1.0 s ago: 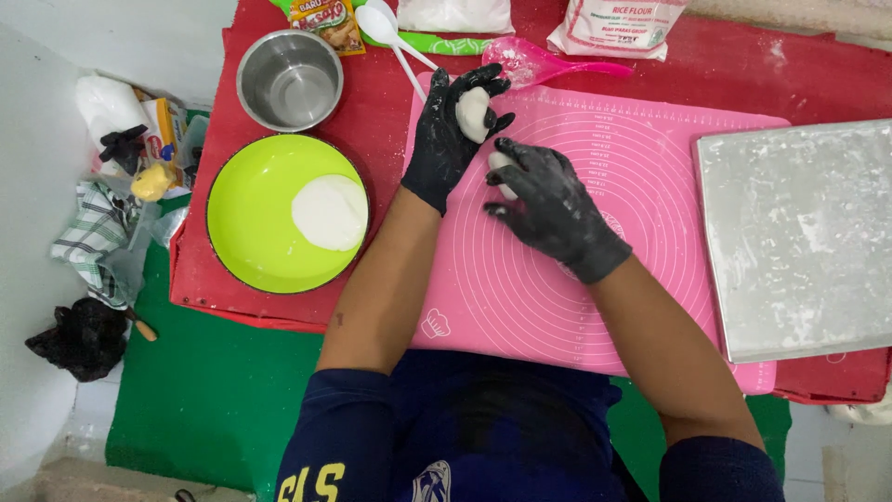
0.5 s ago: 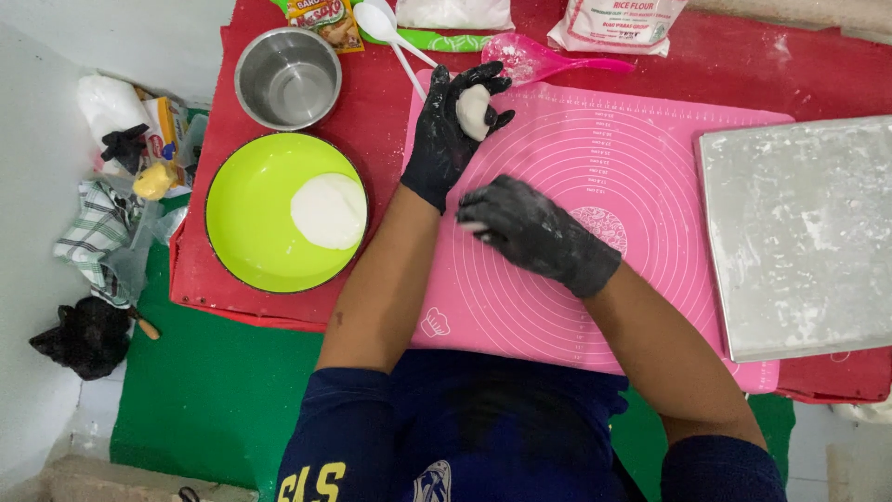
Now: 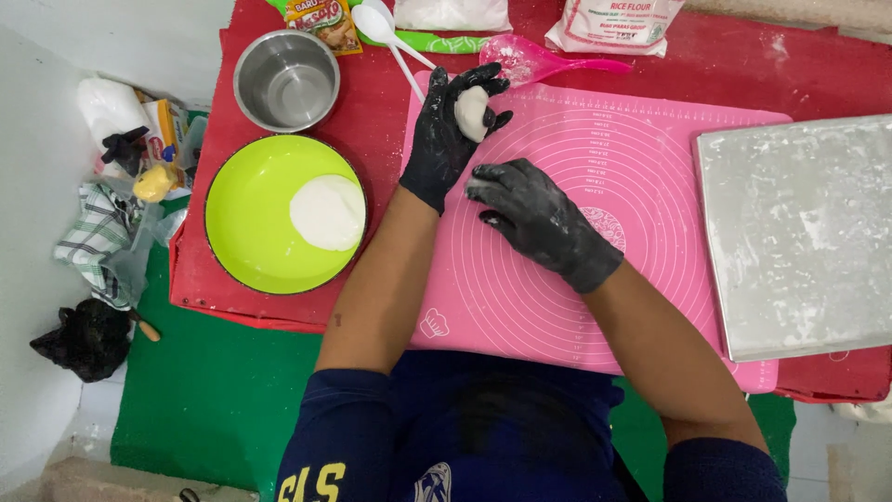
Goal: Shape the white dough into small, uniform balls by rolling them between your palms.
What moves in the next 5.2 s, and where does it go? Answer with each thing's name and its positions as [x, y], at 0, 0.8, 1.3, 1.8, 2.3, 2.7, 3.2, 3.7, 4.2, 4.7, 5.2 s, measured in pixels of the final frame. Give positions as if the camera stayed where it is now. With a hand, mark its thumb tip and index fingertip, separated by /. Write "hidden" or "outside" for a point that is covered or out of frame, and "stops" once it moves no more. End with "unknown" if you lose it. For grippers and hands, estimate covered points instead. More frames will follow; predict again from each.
small white dough ball: [481, 187] [518, 175] [521, 143] [540, 158] [532, 169] [474, 187] [473, 192] [472, 197] stops
small white dough ball: [471, 113] [470, 113] [470, 113] [470, 113] [471, 113] [453, 99] [520, 155] [509, 184] [624, 159] [629, 157] [534, 145]
left hand: [441, 71]/[495, 66] [440, 69]/[495, 65] [441, 70]/[495, 62] [442, 70]/[494, 66] [441, 70]/[494, 67] [409, 64]/[464, 43] [455, 95]/[542, 74] [448, 99]/[523, 76] [459, 98]/[475, 104] [453, 81]/[496, 75] [501, 131]/[502, 127]
right hand: [478, 209]/[469, 191] [510, 177]/[508, 161] [522, 147]/[517, 133] [517, 169]/[522, 137] [536, 197]/[511, 168] [481, 200]/[476, 162] [503, 177]/[538, 109] [498, 182]/[488, 155] [665, 104]/[647, 124] [659, 103]/[635, 148] [528, 160]/[524, 128]

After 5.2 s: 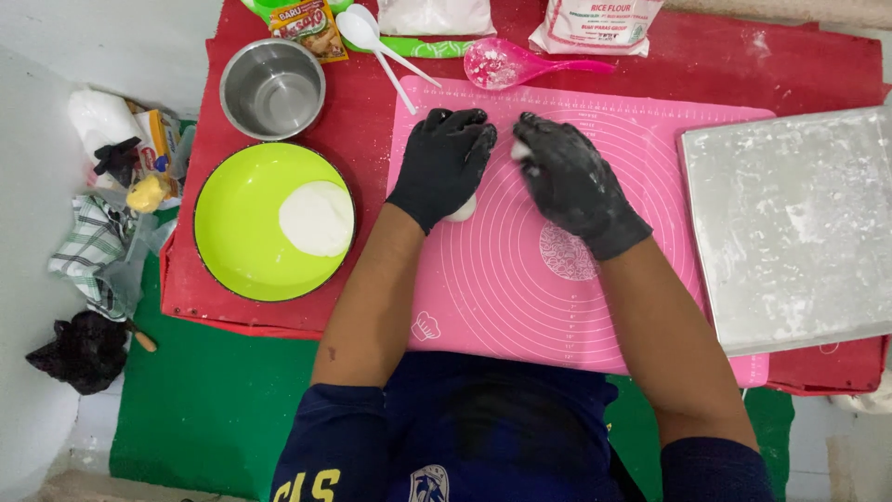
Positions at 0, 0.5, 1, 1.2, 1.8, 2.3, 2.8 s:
small white dough ball: [524, 151] [546, 137] [567, 124] [531, 190] [527, 164] [535, 146] [592, 128]
right hand: [519, 165]/[514, 134] [511, 172]/[510, 147] [553, 135]/[558, 107] [532, 189]/[519, 155] [515, 183]/[513, 152] [529, 157]/[526, 131] [584, 130]/[582, 107]

